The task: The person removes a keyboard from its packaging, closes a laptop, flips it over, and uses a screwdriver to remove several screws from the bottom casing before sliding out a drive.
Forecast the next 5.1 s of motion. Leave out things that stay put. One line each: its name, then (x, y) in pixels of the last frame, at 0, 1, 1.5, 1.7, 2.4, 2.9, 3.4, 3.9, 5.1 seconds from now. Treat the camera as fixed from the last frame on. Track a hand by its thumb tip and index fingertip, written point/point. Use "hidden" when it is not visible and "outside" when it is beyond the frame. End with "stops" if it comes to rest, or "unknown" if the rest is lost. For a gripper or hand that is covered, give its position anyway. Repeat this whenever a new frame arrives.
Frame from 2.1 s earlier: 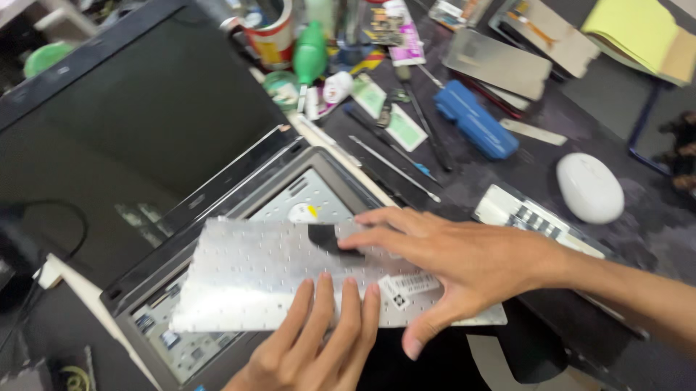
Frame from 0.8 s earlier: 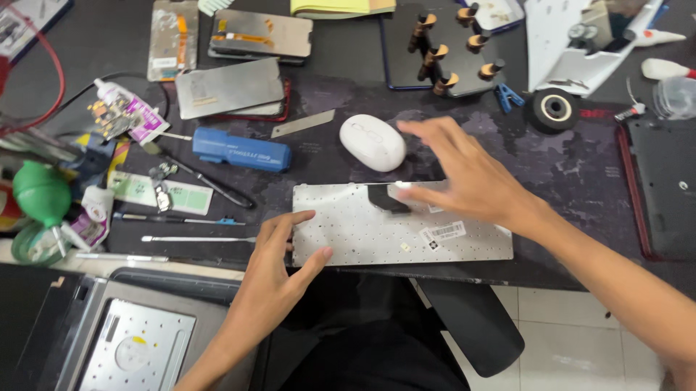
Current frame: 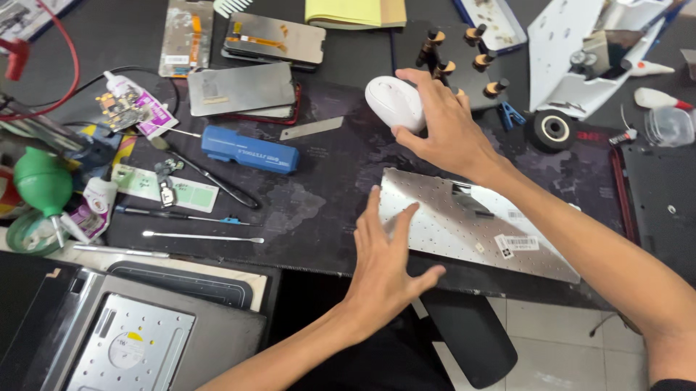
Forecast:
silver-backed laptop keyboard: (476, 225) (505, 228) (556, 247) (565, 252) outside outside stops
white computer mouse: (395, 105) (364, 77) stops
left hand: (439, 272)/(413, 204) (437, 232)/(446, 193) (497, 208)/(488, 162) (504, 218)/(512, 174) (527, 249)/(549, 209) (520, 259)/(550, 221) (500, 239)/(523, 191) (453, 268)/(475, 223) (186, 317)/(220, 287)
right hand: (396, 134)/(402, 74) (503, 262)/(531, 179) (525, 284)/(564, 217) (534, 274)/(577, 208) (690, 191)/outside outside (580, 260)/(585, 217) (533, 205)/(565, 163) (389, 233)/(401, 188)

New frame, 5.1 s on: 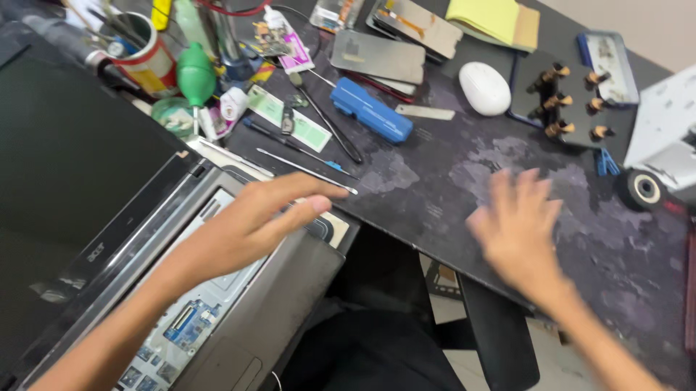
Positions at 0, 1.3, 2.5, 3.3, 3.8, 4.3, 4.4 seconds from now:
left hand: (321, 206)/(340, 196) (556, 191)/(567, 207) (553, 352)/(544, 342) (299, 69)/(348, 95) (248, 99)/(301, 110) (178, 194)/(192, 170) (164, 230)/(178, 208)
right hand: (476, 211)/(503, 170) (514, 238)/(547, 188) (510, 160)/(557, 120) (451, 192)/(441, 176) (405, 292)/(389, 290) (354, 226)/(361, 221) (338, 237)/(339, 229)

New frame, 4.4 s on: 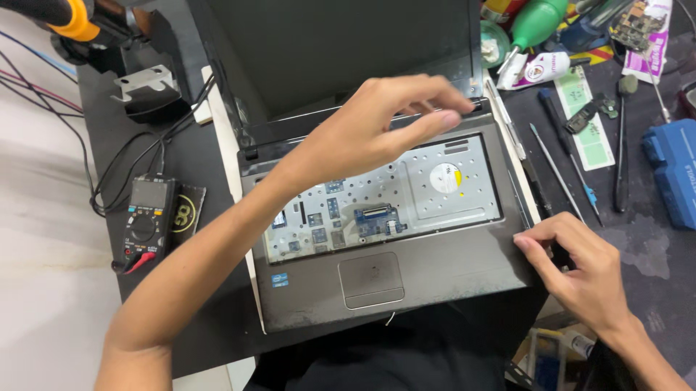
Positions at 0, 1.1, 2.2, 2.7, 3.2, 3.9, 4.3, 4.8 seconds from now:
black Acer laptop: (364, 168) (364, 168) (364, 168) (358, 157) (352, 148) (345, 187) (378, 214) (381, 216)
left hand: (454, 121)/(467, 109) (214, 148)/(223, 138) (223, 161)/(226, 145) (226, 164)/(216, 143) (228, 166)/(194, 134) (170, 166)/(210, 146) (153, 162)/(214, 156) (302, 298)/(290, 228)
right hand: (525, 242)/(532, 237) (493, 139)/(498, 128) outside unknown

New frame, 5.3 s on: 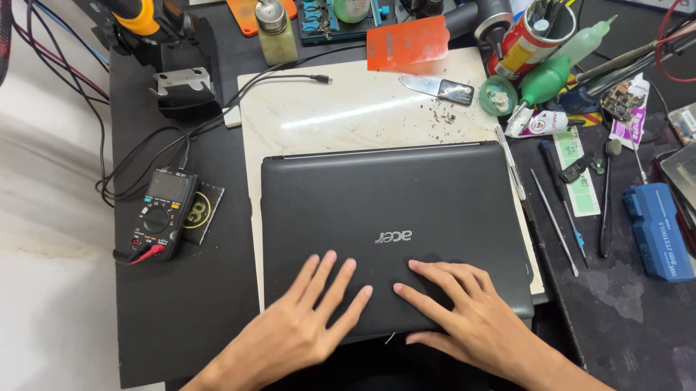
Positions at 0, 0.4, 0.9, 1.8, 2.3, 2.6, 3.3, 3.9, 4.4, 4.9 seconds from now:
black Acer laptop: (394, 239) (402, 232) (447, 131) (395, 95) (394, 185) (375, 231) (385, 245) (372, 248) (383, 240) (383, 240)
dark screwdriver with blue piece on its tip: (563, 198) (563, 198) (563, 198) (563, 198) (563, 198) (563, 198) (563, 198) (563, 198) (589, 180) outside
left hand: (334, 323)/(364, 284) (327, 342)/(348, 295) (322, 133)/(338, 102) (254, 107)/(237, 82) (256, 100)/(262, 88) (291, 140)/(289, 132) (317, 158)/(295, 160) (315, 160)/(297, 153) (445, 163)/(450, 129) (547, 213)/(551, 190)
right hand: (412, 341)/(400, 287) (518, 324)/(511, 270) (556, 162)/(569, 115) (539, 107)/(569, 57) (540, 207)/(532, 180) (506, 252)/(495, 248) (511, 232)/(541, 266) (561, 195)/(563, 205) (562, 183)/(576, 163) (678, 152)/outside

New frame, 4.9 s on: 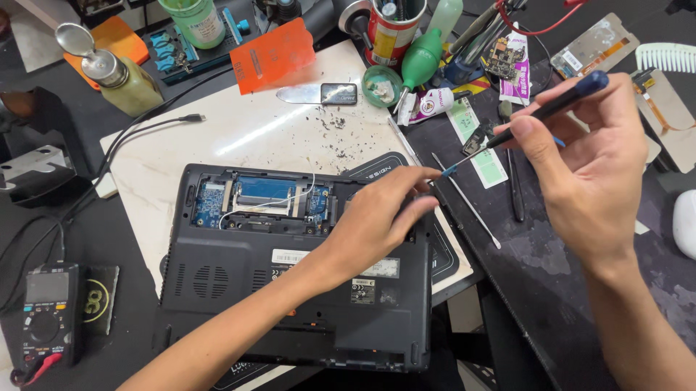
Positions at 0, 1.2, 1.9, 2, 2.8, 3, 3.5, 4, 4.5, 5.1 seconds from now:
dark screwdriver with blue piece on its tip: (522, 124) (513, 164) (355, 268) (341, 273) (324, 266) (317, 282) (318, 277) (403, 233) (500, 176) (479, 167)
left hand: (433, 203)/(433, 176) (401, 188)/(427, 162) (302, 240)/(320, 219) (292, 245)/(309, 224) (303, 284)/(322, 258) (305, 284)/(323, 262) (305, 282)/(327, 254) (303, 280)/(325, 253) (326, 263)/(346, 244) (425, 208)/(446, 173)
right hand: (517, 119)/(549, 98) (506, 175)/(521, 143) (362, 273)/(397, 250) (345, 281)/(377, 260) (335, 275)/(355, 251) (327, 289)/(342, 270) (330, 293)/(327, 273) (410, 226)/(407, 211) (507, 172)/(546, 145) (473, 180)/(527, 141)

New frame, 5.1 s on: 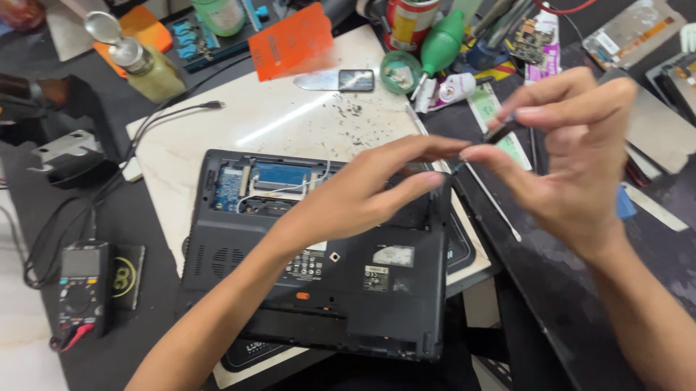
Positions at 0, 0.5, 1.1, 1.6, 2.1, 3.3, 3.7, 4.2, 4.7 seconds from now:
black Acer laptop: (315, 255) (315, 255) (315, 255) (315, 255) (315, 255) (302, 269) (276, 269) (238, 259) (238, 259)
dark screwdriver with blue piece on its tip: (492, 139) (492, 143) (495, 136) (488, 150) (517, 118) (478, 144) (335, 162) (174, 193) (129, 166)
left hand: (435, 182)/(458, 148) (487, 169)/(496, 140) (488, 166)/(489, 137) (485, 195)/(479, 138) (432, 202)/(434, 181) (396, 212)/(399, 188) (151, 201)/(182, 185) (134, 209)/(163, 192) (165, 215)/(164, 194)
right hand: (486, 155)/(543, 110) (500, 160)/(535, 120) (497, 157)/(543, 112) (491, 149)/(537, 106) (531, 116)/(578, 73) (508, 130)/(504, 122) (365, 150)/(367, 124) (201, 187)/(155, 158) (149, 158)/(122, 132)

